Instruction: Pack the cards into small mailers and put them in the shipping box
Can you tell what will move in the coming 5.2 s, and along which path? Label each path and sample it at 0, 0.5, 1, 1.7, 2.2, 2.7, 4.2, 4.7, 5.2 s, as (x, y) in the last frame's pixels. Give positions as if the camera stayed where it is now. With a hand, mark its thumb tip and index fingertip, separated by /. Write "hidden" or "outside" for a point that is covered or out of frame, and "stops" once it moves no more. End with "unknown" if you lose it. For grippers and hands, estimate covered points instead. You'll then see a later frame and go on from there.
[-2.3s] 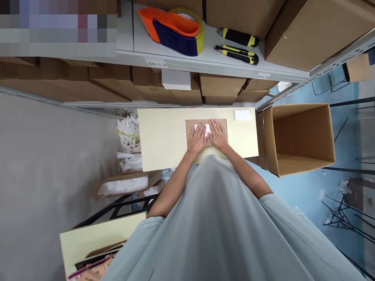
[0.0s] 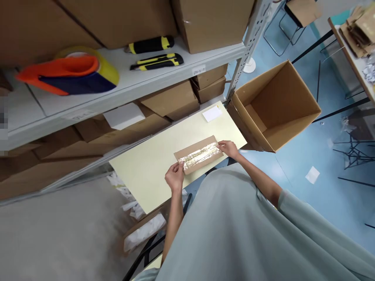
small brown cardboard mailer box: (199, 155) (223, 134) (280, 106) (250, 135) (248, 134) (259, 118) hidden hidden hidden
left hand: (182, 161)/(180, 163) (218, 133)/(210, 136) (273, 112)/(270, 112) (249, 139)/(248, 138) (250, 134)/(248, 136) (265, 120)/(263, 120) outside outside outside
right hand: (216, 146)/(215, 145) (244, 127)/(240, 127) unknown

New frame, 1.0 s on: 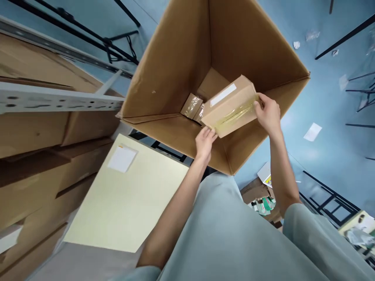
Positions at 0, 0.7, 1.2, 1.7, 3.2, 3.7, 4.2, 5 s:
small brown cardboard mailer box: (231, 107) (222, 125) (219, 125) (206, 130) hidden hidden hidden hidden
left hand: (216, 130)/(212, 128) (221, 134)/(219, 133) (220, 127)/(219, 130) (216, 131)/(215, 131) outside outside outside outside

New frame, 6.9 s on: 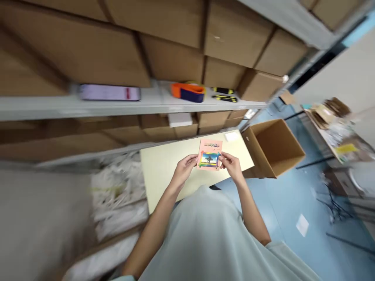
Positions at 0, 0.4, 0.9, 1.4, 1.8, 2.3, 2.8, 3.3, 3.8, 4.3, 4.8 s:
pink card with a tree picture: (210, 155) (181, 159) (201, 144) (213, 148) (203, 149) (207, 149) (207, 153) (203, 145) (209, 151) (200, 148) (206, 150)
left hand: (200, 158)/(200, 157) (175, 165)/(173, 166) (207, 155)/(204, 153) (204, 153)/(203, 157) (200, 155)/(197, 156) (202, 157)/(198, 152) (200, 158)/(196, 160) (207, 156)/(204, 155) (197, 157)/(195, 156) (199, 155)/(195, 154) (197, 155)/(191, 151)
right hand: (218, 157)/(217, 153) (192, 154)/(189, 151) (202, 154)/(198, 151) (217, 146)/(210, 147) (214, 150)/(209, 145) (211, 150)/(206, 155) (212, 151)/(208, 157) (205, 156)/(201, 153) (212, 150)/(206, 152) (209, 152)/(204, 150) (212, 149)/(205, 152)

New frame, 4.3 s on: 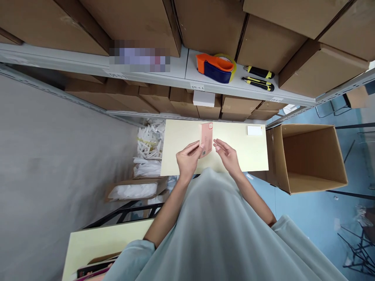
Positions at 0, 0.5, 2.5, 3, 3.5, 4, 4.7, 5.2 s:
pink card with a tree picture: (206, 139) (212, 143) (219, 141) (176, 139) (173, 132) stops
left hand: (205, 145)/(203, 142) (204, 144)/(200, 137) (226, 149)/(227, 145) (167, 141)/(169, 137) (167, 138)/(169, 135) (169, 149)/(172, 146) (145, 192)/(143, 184) (128, 202)/(126, 200)
right hand: (215, 147)/(214, 140) (219, 144)/(214, 144) (219, 144)/(214, 145) (182, 142)/(183, 138) (183, 136)/(181, 134) (186, 152)/(187, 151) (153, 181)/(155, 179) (129, 197)/(130, 197)

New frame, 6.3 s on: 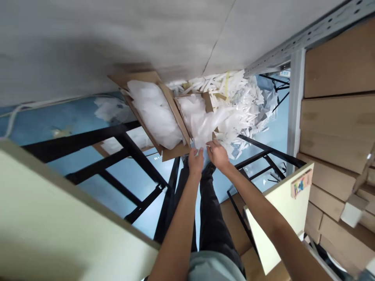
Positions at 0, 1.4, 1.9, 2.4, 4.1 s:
white foam wrapping sheet: (206, 127) (276, 216) (276, 213) (285, 221) (268, 209)
left hand: (203, 147)/(199, 144) (287, 223)/(284, 217) (296, 229)/(293, 217) (299, 229)/(297, 216) (282, 214)/(282, 212)
right hand: (207, 147)/(204, 145) (297, 252)/(293, 242) (288, 239)/(285, 232) (307, 260)/(304, 253) (279, 231)/(277, 227)

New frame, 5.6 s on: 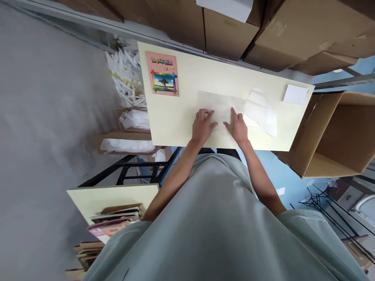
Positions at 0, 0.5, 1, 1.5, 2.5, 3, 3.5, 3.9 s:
pink card with a tree picture: (163, 74) (163, 75) (179, 88) (211, 116) (210, 110) (209, 114) (210, 115) (213, 114)
white foam wrapping sheet: (220, 113) (227, 116) (227, 116) (227, 116) (216, 109) (209, 112) (211, 112) (214, 111)
left hand: (218, 123)/(215, 112) (160, 91)/(152, 79) (168, 94)/(168, 101) (199, 120)/(201, 121) (211, 116)/(210, 118) (198, 113)/(199, 116) (199, 112)/(195, 107) (201, 113)/(203, 113)
right hand: (224, 121)/(230, 107) (178, 93)/(176, 83) (188, 94)/(192, 90) (220, 118)/(219, 119) (207, 130)/(206, 131) (217, 114)/(220, 115) (214, 112)/(214, 114) (218, 112)/(219, 112)

